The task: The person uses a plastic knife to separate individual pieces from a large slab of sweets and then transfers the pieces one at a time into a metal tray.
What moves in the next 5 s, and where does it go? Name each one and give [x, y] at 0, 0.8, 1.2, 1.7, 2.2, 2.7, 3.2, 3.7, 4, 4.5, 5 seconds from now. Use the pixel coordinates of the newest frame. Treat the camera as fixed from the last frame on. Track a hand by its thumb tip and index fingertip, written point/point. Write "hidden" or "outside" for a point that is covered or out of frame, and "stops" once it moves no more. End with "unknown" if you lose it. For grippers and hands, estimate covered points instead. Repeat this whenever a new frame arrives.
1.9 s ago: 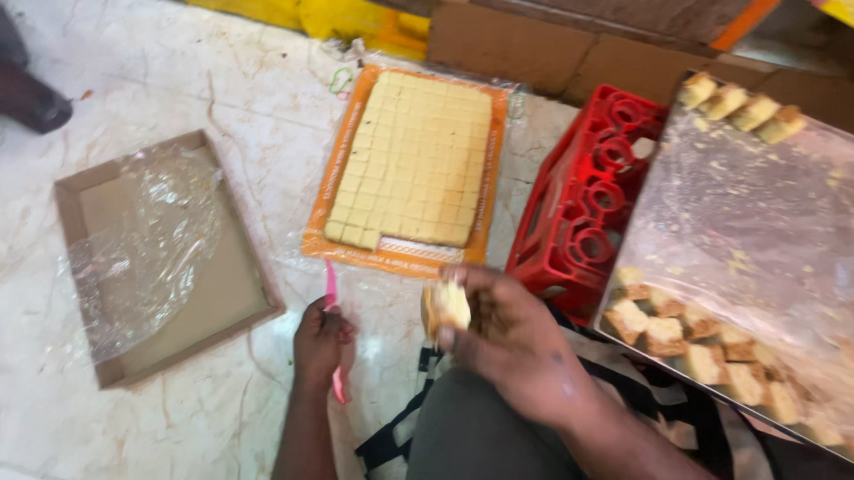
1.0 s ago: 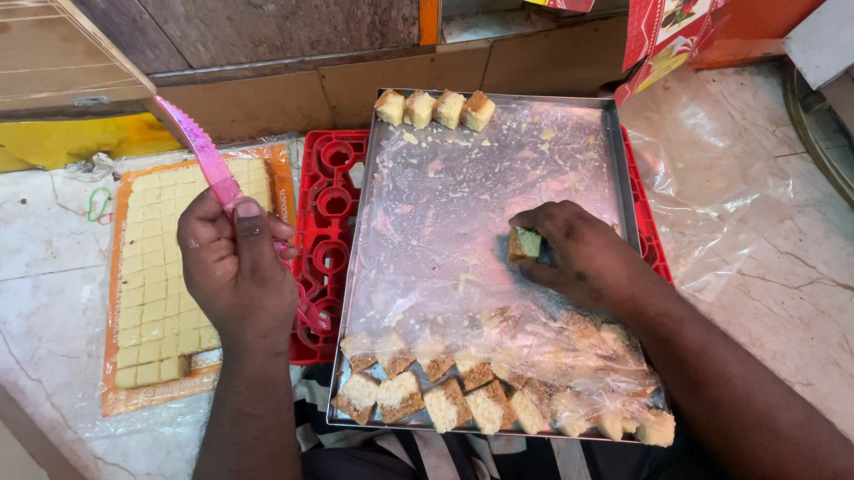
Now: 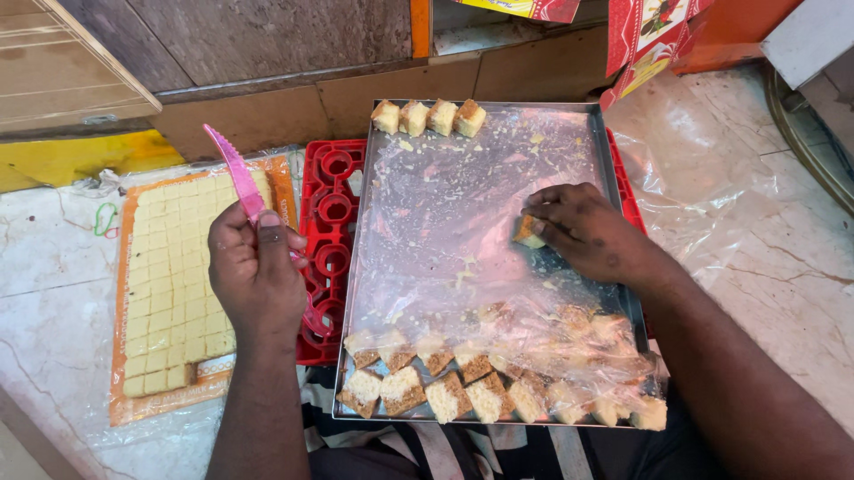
pink plastic knife: [254, 207] [258, 206] [252, 206] [249, 203] [237, 195] [233, 194] [231, 194] [229, 196] [231, 197] [231, 198] [177, 201]
yellow and brown sweet cube: [530, 232] [540, 234] [545, 237] [552, 227] [510, 112] [503, 111] [506, 108] [501, 112] [502, 116] [501, 118] [489, 125]
left hand: [270, 214]/[262, 206] [274, 215]/[266, 205] [269, 213]/[262, 205] [268, 210]/[261, 203] [255, 201]/[247, 193] [251, 198]/[244, 191] [248, 198]/[241, 191] [247, 198]/[240, 191] [248, 198]/[242, 193] [247, 199]/[240, 192] [189, 207]/[190, 192]
right hand: [541, 233]/[527, 210] [556, 245]/[542, 215] [563, 255]/[526, 221] [556, 247]/[541, 210] [504, 129]/[511, 102] [493, 129]/[508, 102] [494, 122]/[512, 101] [493, 128]/[510, 104] [501, 135]/[516, 95] [500, 140]/[517, 109] [538, 56]/[542, 48]

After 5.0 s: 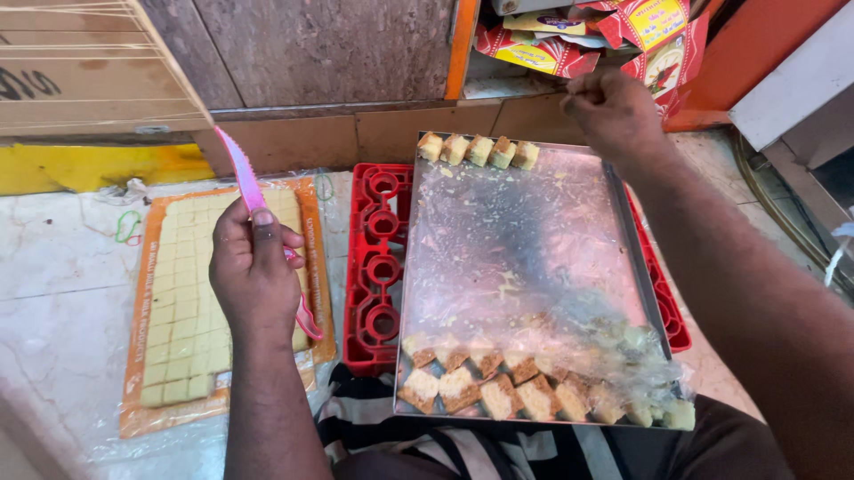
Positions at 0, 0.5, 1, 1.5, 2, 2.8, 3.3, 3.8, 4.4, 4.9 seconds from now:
pink plastic knife: [256, 208] [193, 383] [197, 421] [207, 427] [216, 430] outside [282, 219] [327, 223] stops
yellow and brown sweet cube: [199, 387] [199, 387] [199, 387] [199, 387] [219, 399] [193, 385] [489, 313] [548, 244] [567, 233] [566, 233]
left hand: [268, 213]/[266, 201] [198, 392]/[191, 386] [199, 437]/[195, 444] [202, 452]/[201, 455] [209, 445]/[210, 441] outside [298, 242]/[292, 231] [338, 232]/[334, 225] [345, 235]/[338, 227] [338, 234]/[333, 230]
right hand: [569, 103]/[571, 98] [285, 416]/[278, 386] [235, 397]/[240, 388] [211, 456]/[232, 410] [235, 416]/[250, 392] [184, 406]/[210, 377] [486, 343]/[480, 290] [542, 267]/[541, 219] [558, 244]/[568, 213] [565, 210]/[583, 190]

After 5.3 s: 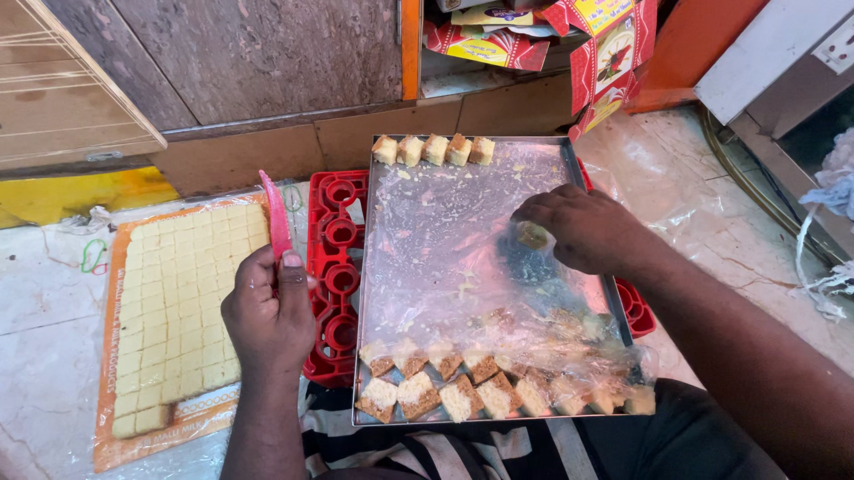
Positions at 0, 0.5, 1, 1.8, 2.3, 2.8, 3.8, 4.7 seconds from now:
pink plastic knife: [282, 245] [288, 246] [291, 244] [282, 244] [277, 245] [267, 251] outside outside
yellow and brown sweet cube: [532, 235] [533, 239] [532, 159] [514, 152] stops
left hand: [293, 255]/[289, 252] [299, 255]/[294, 251] [303, 255]/[297, 251] [295, 251]/[289, 249] [290, 253]/[285, 250] [281, 260]/[272, 243] outside outside
right hand: [567, 244]/[519, 214] [555, 254]/[519, 228] [526, 174]/[534, 149] [508, 165]/[517, 129] [506, 168]/[523, 129] [569, 120]/[578, 102] [261, 434]/[266, 416] outside/[194, 441]

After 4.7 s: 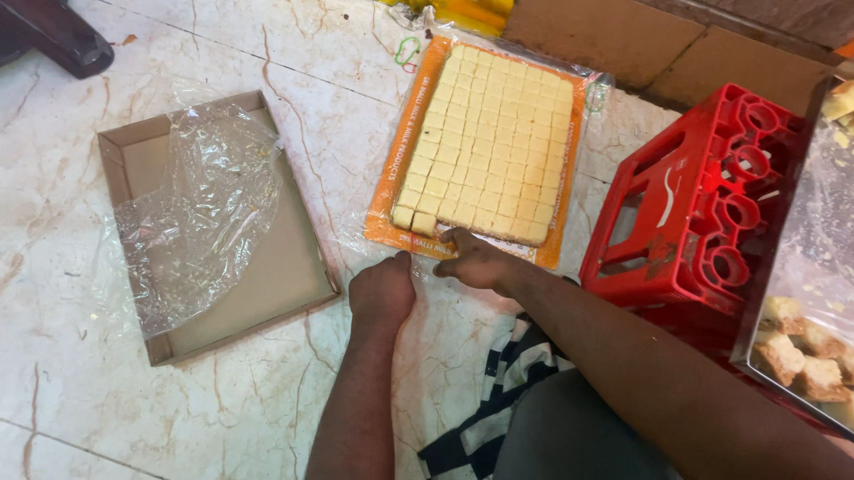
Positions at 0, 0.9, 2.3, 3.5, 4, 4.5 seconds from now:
pink plastic knife: [411, 249] [379, 266] [477, 210] [826, 42] [706, 70] [693, 76]
yellow and brown sweet cube: [423, 224] [432, 233] outside outside outside outside
left hand: [401, 272]/[402, 269] [387, 275]/[384, 268] [485, 221]/[477, 213] [852, 55]/[819, 34] [728, 82]/[706, 62] [715, 89]/[692, 67]
right hand: [436, 272]/[447, 238] [435, 253]/[452, 231] outside outside outside outside

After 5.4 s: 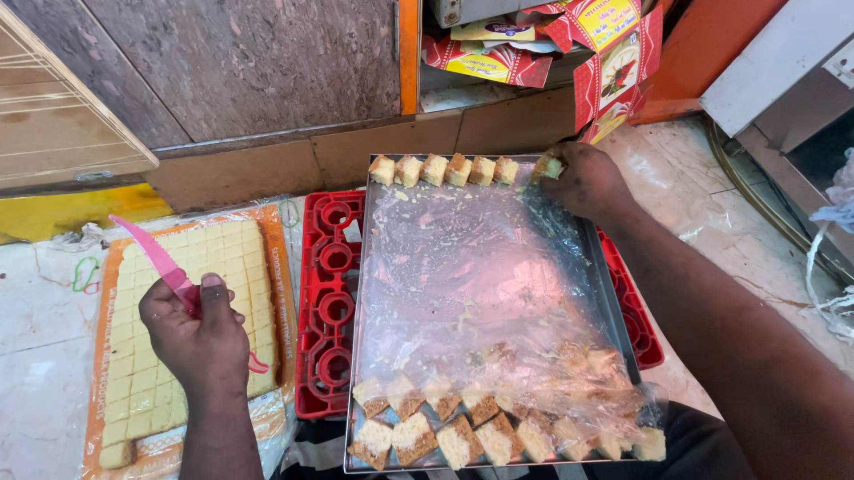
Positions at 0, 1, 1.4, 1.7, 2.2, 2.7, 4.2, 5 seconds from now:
pink plastic knife: [180, 284] [181, 285] [180, 286] [183, 288] [171, 284] outside [129, 450] outside
yellow and brown sweet cube: [115, 455] [115, 455] [115, 455] [115, 455] [115, 455] [115, 455] [115, 455] [125, 479]
left hand: [211, 280]/[183, 279] [213, 280]/[183, 279] [212, 282]/[182, 282] [210, 284]/[184, 282] [189, 287]/[176, 287] outside [110, 470]/[123, 459] outside
right hand: [544, 185]/[552, 155] [531, 182]/[544, 154] [535, 198]/[549, 140] [584, 177]/[578, 145] [586, 172]/[579, 152] [226, 425]/[222, 361] outside [157, 477]/[151, 457]

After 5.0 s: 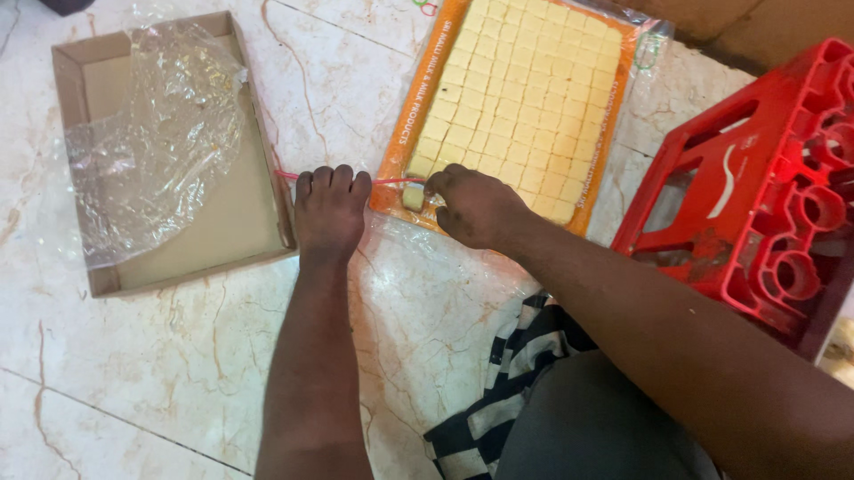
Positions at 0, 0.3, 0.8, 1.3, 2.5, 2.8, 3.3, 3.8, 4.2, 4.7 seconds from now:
pink plastic knife: [371, 180] [340, 186] [347, 194] [528, 110] outside outside outside outside outside outside
yellow and brown sweet cube: [414, 199] [427, 197] [467, 191] outside outside outside outside stops
left hand: [357, 191]/[359, 184] [333, 197]/[336, 185] [341, 205]/[342, 200] [511, 144]/[508, 141] outside outside outside outside outside outside
right hand: [442, 215]/[432, 193] [422, 214]/[407, 200] [478, 219]/[474, 154] outside outside outside outside outside outside outside

